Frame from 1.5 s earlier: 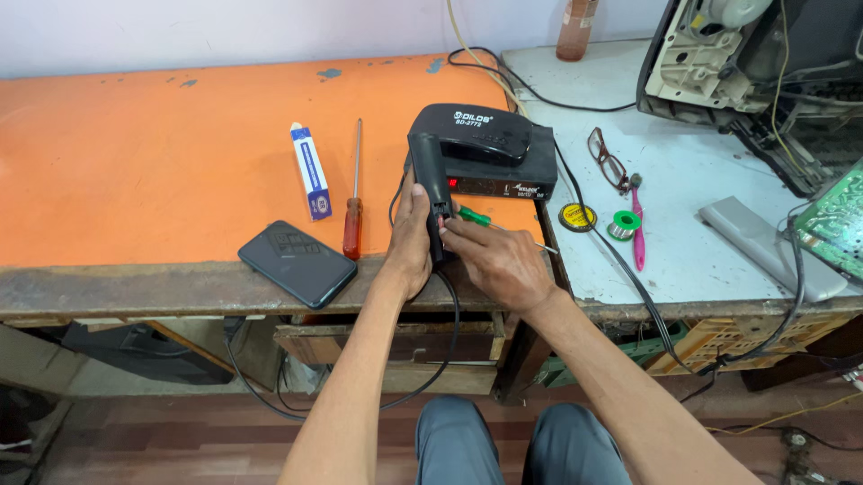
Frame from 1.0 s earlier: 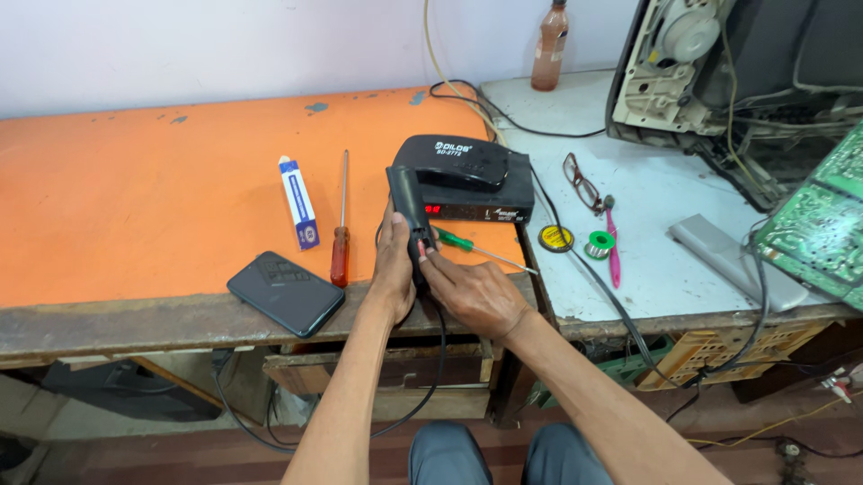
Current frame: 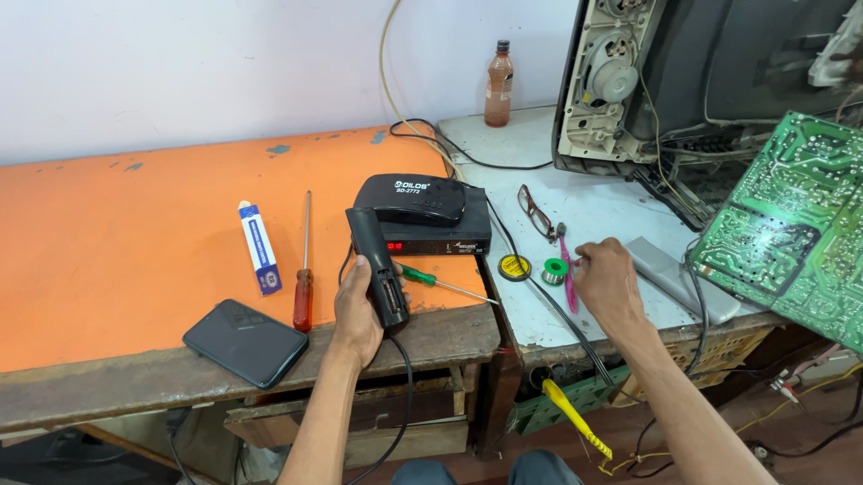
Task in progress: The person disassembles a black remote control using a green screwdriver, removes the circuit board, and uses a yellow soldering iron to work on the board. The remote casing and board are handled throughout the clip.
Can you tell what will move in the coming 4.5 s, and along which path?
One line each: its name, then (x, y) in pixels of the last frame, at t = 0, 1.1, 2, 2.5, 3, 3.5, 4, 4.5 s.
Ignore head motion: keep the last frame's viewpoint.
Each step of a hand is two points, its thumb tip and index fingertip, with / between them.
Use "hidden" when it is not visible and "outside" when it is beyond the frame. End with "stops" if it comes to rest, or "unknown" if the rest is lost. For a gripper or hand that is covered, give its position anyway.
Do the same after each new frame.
black remote control: (378, 267) (389, 276) (364, 273) (373, 278) (398, 283) (398, 273) (436, 292) (429, 295)
green-handled screwdriver: (437, 282) (435, 284) (448, 279) (485, 278) (491, 299) (502, 286) (536, 285) (524, 310)
left hand: (359, 256)/(389, 259) (401, 270)/(353, 246) (401, 287)/(352, 253) (409, 281)/(367, 254) (424, 293)/(390, 252) (438, 296)/(438, 260) (445, 279)/(438, 261) (447, 268)/(434, 282)
right hand: (585, 258)/(579, 247) (467, 307)/(456, 289) (415, 276)/(424, 272) (454, 271)/(464, 267) (457, 289)/(470, 281) (472, 280)/(479, 278) (505, 271)/(506, 278) (491, 298)/(504, 300)

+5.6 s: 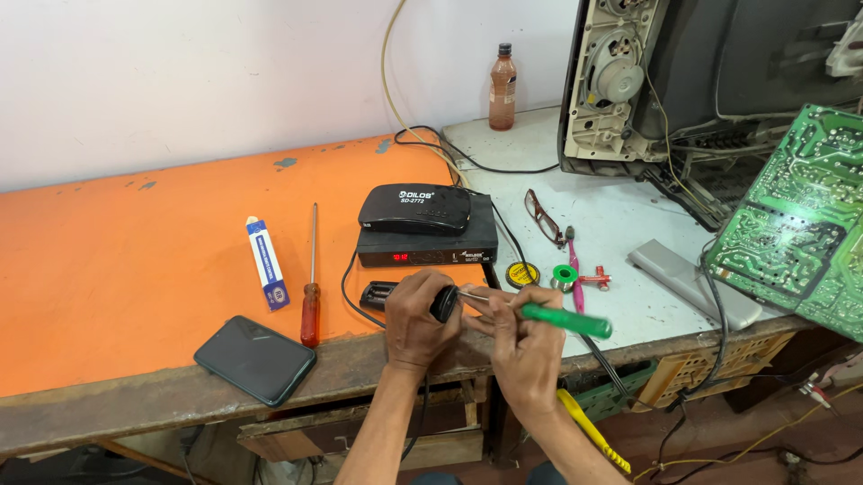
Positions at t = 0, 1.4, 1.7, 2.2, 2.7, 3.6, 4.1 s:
black remote control: (434, 300) (456, 327) (460, 325) (458, 319) (468, 313) (471, 305) (476, 298)
green-handled screwdriver: (533, 311) (590, 349) (586, 346) (557, 367) (530, 385) (565, 278) (559, 281)
left hand: (458, 294)/(448, 289) (481, 294)/(459, 317) (486, 293)/(466, 314) (489, 291)/(464, 311) (496, 280)/(473, 306) (498, 279)/(474, 295) (510, 277)/(484, 285)
right hand: (498, 295)/(512, 300) (522, 332)/(564, 336) (520, 329)/(563, 332) (495, 325)/(526, 328) (495, 322)/(515, 329) (512, 293)/(526, 288) (526, 285)/(534, 277)

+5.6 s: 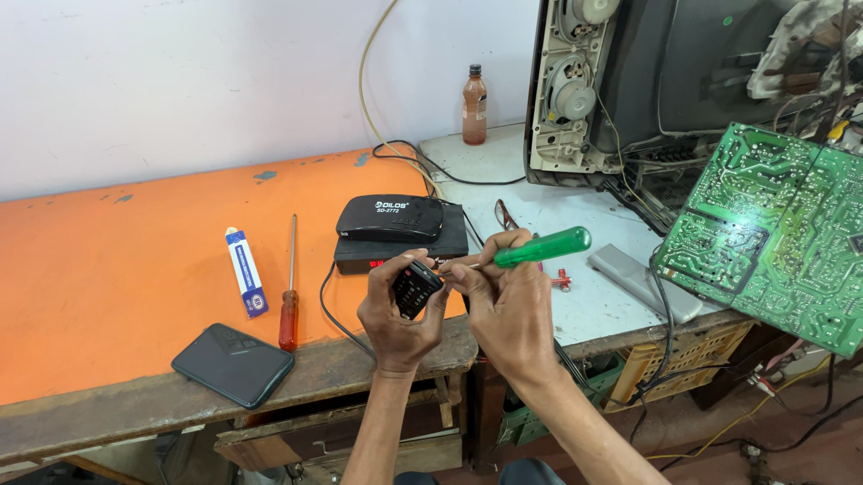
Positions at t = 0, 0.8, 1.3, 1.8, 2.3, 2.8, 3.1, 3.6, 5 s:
black remote control: (414, 288) (391, 289) (393, 288) (390, 283) (384, 285) (375, 278) (375, 274) (379, 272) (388, 273)
green-handled screwdriver: (512, 256) (429, 333) (473, 214) (473, 222) (441, 207) (410, 192) (408, 251) (439, 218) (428, 213)
left hand: (451, 283)/(412, 255) (431, 282)/(392, 260) (428, 281)/(388, 259) (424, 277)/(384, 257) (417, 276)/(383, 257) (407, 267)/(368, 250) (403, 263)/(367, 247) (411, 261)/(372, 243) (417, 267)/(379, 246)
right hand: (463, 263)/(486, 258) (417, 301)/(419, 287) (431, 248)/(442, 237) (437, 248)/(449, 240) (422, 242)/(418, 225) (389, 235)/(395, 220) (398, 259)/(397, 251) (405, 234)/(416, 231) (404, 233)/(411, 218)

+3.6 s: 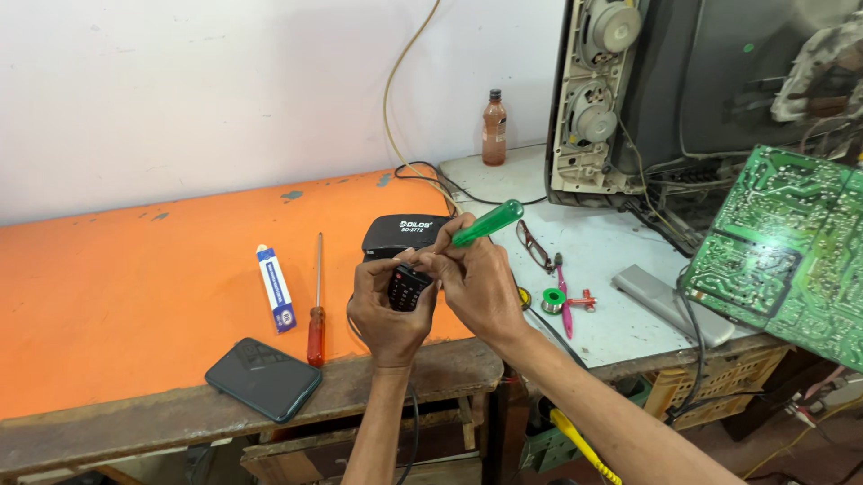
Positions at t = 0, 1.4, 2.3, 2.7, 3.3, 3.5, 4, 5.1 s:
black remote control: (407, 287) (417, 289) (406, 286) (403, 285) (398, 274) (405, 282) (421, 300) (408, 330)
green-handled screwdriver: (467, 236) (455, 231) (484, 248) (421, 248) (414, 201) (383, 281) (448, 262) (405, 302)
black smartphone: (263, 379) (263, 379) (263, 379) (263, 379) (263, 379) (263, 379) (263, 379) (164, 332)
left hand: (438, 277)/(400, 259) (444, 283)/(408, 262) (432, 280)/(396, 262) (432, 272)/(395, 259) (425, 260)/(388, 252) (431, 245)/(406, 247) (381, 255)/(385, 253) (199, 345)/(177, 322)
right hand: (434, 251)/(444, 248) (433, 250)/(439, 236) (450, 263)/(459, 260) (431, 268)/(422, 233) (411, 235)/(403, 206) (426, 262)/(409, 241) (457, 274)/(454, 266) (434, 319)/(430, 309)

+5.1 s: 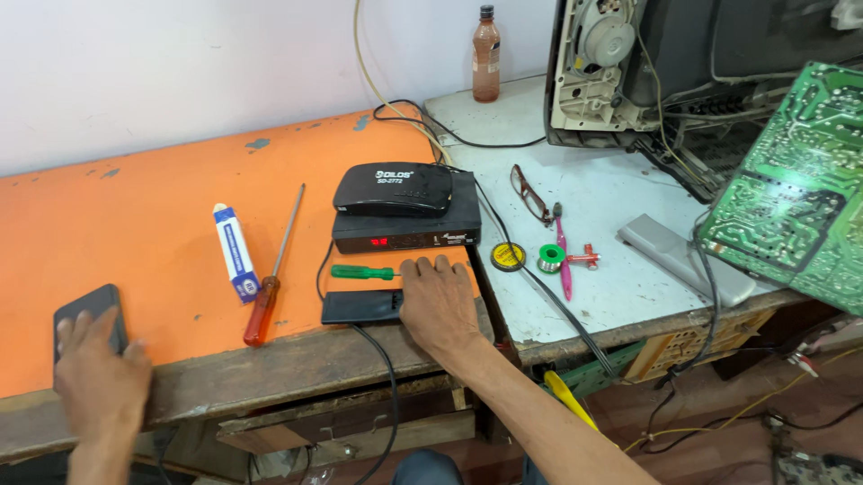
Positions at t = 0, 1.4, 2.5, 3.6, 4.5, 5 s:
black remote control: (391, 306) (387, 283) (401, 263) (437, 285) (357, 275) (361, 270)
green-handled screwdriver: (386, 273) (466, 276) (456, 281) (436, 293) (447, 347) (446, 346)
black smartphone: (89, 327) (69, 336) stops
left hand: (150, 334)/(119, 309) (389, 297)/(375, 280) (390, 272)/(364, 243) (402, 282)/(428, 287) (349, 255)/(369, 272) (364, 257)/(375, 272)
right hand: (420, 292)/(415, 280) (430, 274)/(436, 259) (465, 296)/(463, 270) (446, 306)/(427, 282) (443, 357)/(437, 334) (446, 358)/(433, 329)

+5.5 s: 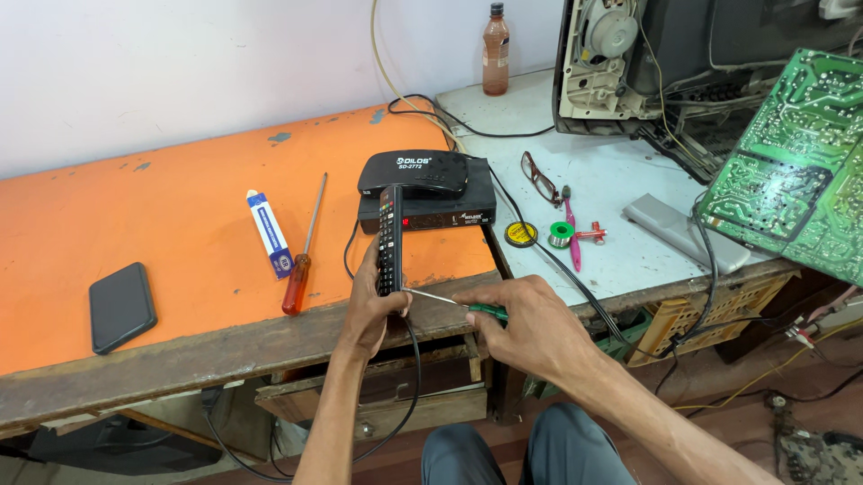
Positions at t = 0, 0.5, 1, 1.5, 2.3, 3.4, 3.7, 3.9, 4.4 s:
green-handled screwdriver: (472, 307) (470, 302) (472, 290) (471, 285) (458, 289) (477, 276) (479, 268) (464, 263) (479, 269)
left hand: (406, 298)/(390, 229) (407, 293)/(390, 230) (412, 293)/(396, 229) (413, 293)/(399, 231) (416, 295)/(393, 230) (417, 289)/(398, 235) (420, 289)/(400, 234) (424, 282)/(401, 235) (420, 260)/(407, 242)
right hand: (472, 318)/(458, 296) (472, 312)/(456, 293) (470, 300)/(455, 281) (471, 292)/(460, 280) (483, 300)/(456, 280) (479, 286)/(467, 268) (486, 280)/(468, 261) (494, 285)/(465, 262) (484, 280)/(468, 260)

